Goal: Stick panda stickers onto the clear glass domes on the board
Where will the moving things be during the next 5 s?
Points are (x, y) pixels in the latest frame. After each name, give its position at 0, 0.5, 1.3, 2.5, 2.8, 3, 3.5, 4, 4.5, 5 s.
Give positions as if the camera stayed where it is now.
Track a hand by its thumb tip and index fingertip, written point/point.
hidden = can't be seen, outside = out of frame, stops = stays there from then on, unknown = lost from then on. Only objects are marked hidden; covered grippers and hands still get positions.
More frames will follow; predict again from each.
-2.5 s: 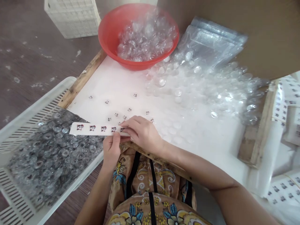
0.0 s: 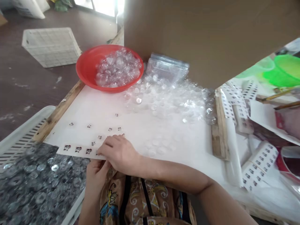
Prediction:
white sticker backing strip: (95, 153) (98, 154) (102, 155) (101, 153) (101, 154) (103, 155) (79, 151) (100, 155) (100, 154) (103, 155)
panda sticker: (78, 149) (77, 152) (80, 151) (80, 148) (79, 149) (80, 150) (80, 150) (155, 120) (152, 123) hidden
panda sticker: (89, 151) (89, 153) (91, 152) (153, 129) (145, 130) (133, 132) hidden hidden hidden hidden
panda sticker: (98, 153) (150, 124) (126, 129) (126, 129) (126, 129) (126, 129) hidden hidden hidden hidden
left hand: (112, 158)/(113, 162) (114, 156)/(114, 150) (113, 156)/(113, 152) (114, 157)/(114, 151) (114, 157)/(114, 151) (115, 158)/(116, 154) (113, 159)/(113, 166) (114, 158)/(113, 151) (113, 158)/(113, 152) (114, 158)/(115, 154)
right hand: (102, 155)/(99, 155) (152, 121)/(153, 122) (133, 124)/(129, 122) (154, 129)/(155, 130) (148, 130)/(146, 130) (134, 129)/(130, 126) (81, 151)/(81, 152) (156, 119)/(158, 120) (155, 122)/(154, 123) (113, 130)/(111, 128)

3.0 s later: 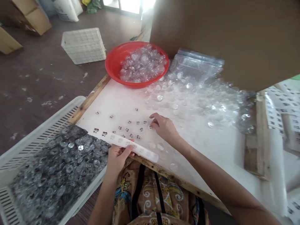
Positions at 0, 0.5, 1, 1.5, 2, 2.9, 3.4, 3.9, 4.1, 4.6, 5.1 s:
white sticker backing strip: (123, 142) (103, 135) (120, 141) (120, 141) (122, 142) (123, 145) stops
panda sticker: (96, 131) (97, 131) (95, 129) (95, 129) (97, 129) (163, 129) (152, 144) (150, 142) (150, 141) hidden hidden
panda sticker: (105, 134) (105, 134) (176, 117) (171, 120) hidden hidden hidden hidden hidden hidden hidden
left hand: (133, 147)/(133, 144) (131, 147)/(130, 153) (132, 146)/(131, 141) (132, 146)/(131, 141) (133, 147)/(133, 144) stops
right hand: (152, 124)/(149, 120) (106, 135)/(106, 135) (177, 117)/(179, 118) (175, 120)/(174, 121) (133, 121)/(131, 119) (163, 127)/(166, 129) (154, 144)/(154, 145) (152, 140)/(151, 140) (154, 138)/(152, 133) (127, 135)/(124, 120) (139, 134)/(138, 116)

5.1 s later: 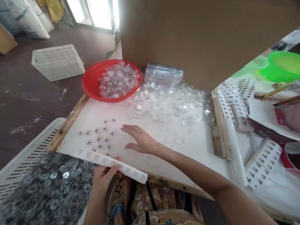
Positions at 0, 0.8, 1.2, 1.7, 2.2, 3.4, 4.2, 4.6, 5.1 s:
white sticker backing strip: (109, 162) (107, 159) (106, 159) (106, 160) (107, 160) (107, 160) (123, 147) (125, 149) (126, 149)
left hand: (118, 164)/(119, 160) (114, 157)/(112, 155) (112, 156)/(111, 154) (112, 156)/(111, 155) (112, 158)/(114, 156) (112, 158)/(115, 155) (130, 143)/(131, 143) (131, 143)/(133, 145) (131, 143)/(134, 147)
right hand: (125, 148)/(121, 131) (135, 139)/(126, 133) (142, 131)/(134, 125) (140, 126)/(134, 122) (133, 120)/(128, 119) (134, 133)/(129, 130) (133, 148)/(128, 139) stops

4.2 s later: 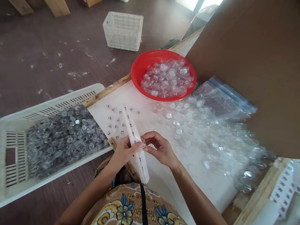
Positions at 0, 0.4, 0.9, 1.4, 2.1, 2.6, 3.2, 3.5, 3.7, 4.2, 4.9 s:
white sticker backing strip: (135, 142) (137, 145) (137, 145) (138, 146) (139, 147) (139, 147) (139, 147) (139, 147) (139, 147) (136, 146) (135, 145)
left hand: (144, 144)/(143, 143) (144, 144)/(144, 146) (145, 145)/(144, 148) (146, 144)/(144, 149) (146, 145)/(145, 150) (148, 144)/(145, 150) (147, 145)/(143, 150) (146, 145)/(143, 149) (147, 145)/(143, 149) (143, 141)/(141, 145) (143, 142)/(141, 146)
right hand: (143, 149)/(144, 139) (144, 151)/(144, 140) (145, 151)/(145, 140) (145, 151)/(145, 140) (146, 151)/(145, 141) (146, 151)/(146, 141) (145, 151)/(144, 141) (146, 150)/(144, 143) (146, 150)/(145, 142) (148, 146)/(147, 138) (147, 142)/(146, 134)

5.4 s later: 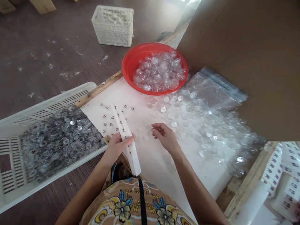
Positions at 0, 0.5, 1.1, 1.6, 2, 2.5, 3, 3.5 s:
white sticker backing strip: (127, 139) (77, 136) (94, 139) (99, 139) (107, 140) stops
left hand: (134, 137)/(134, 140) (89, 137)/(89, 137) (102, 137)/(102, 137) (107, 138)/(107, 138) (115, 139)/(115, 139) stops
right hand: (153, 130)/(152, 128) (130, 142)/(126, 139) (130, 143)/(128, 145) (142, 127)/(138, 125) (148, 118)/(143, 116) (156, 119)/(153, 115) (154, 119)/(151, 116) (159, 124)/(158, 123)

